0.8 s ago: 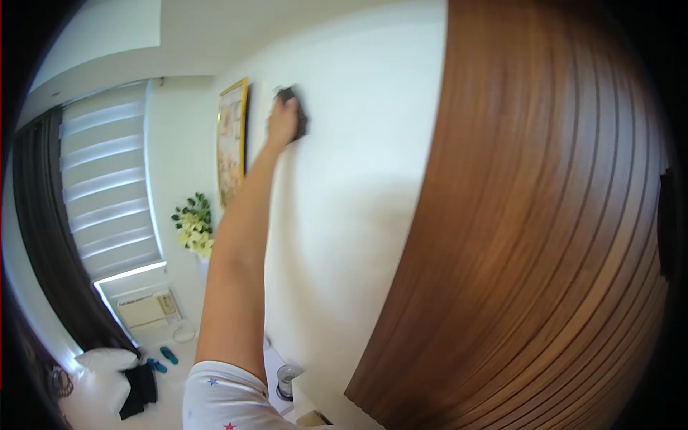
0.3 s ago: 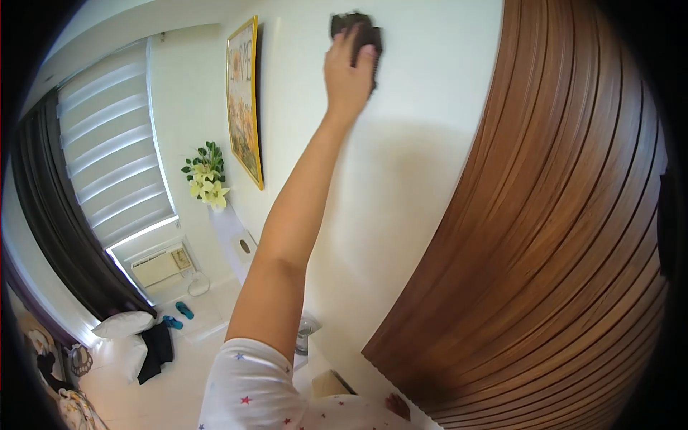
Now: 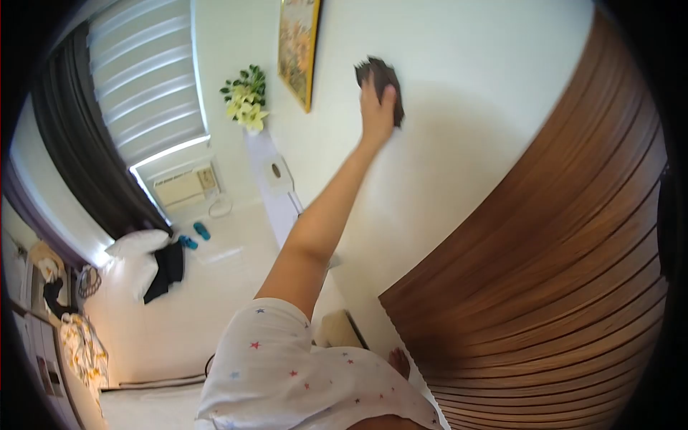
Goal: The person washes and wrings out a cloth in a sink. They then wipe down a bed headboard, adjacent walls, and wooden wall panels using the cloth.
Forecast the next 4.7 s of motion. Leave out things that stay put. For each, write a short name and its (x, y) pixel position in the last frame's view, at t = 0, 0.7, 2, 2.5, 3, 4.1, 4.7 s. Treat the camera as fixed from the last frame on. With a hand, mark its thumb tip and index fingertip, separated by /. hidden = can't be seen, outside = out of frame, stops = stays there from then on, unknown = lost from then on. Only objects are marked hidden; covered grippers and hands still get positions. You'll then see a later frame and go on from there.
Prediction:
dark gray cloth: (382, 88) (367, 199) hidden hidden hidden hidden hidden
left hand: (394, 88)/(373, 70) (372, 201)/(361, 190) (443, 282)/(461, 257) (449, 279)/(460, 253) (463, 280)/(469, 244) unknown
right hand: (387, 364)/(391, 353) (387, 363)/(391, 352) (588, 297)/(641, 269) unknown

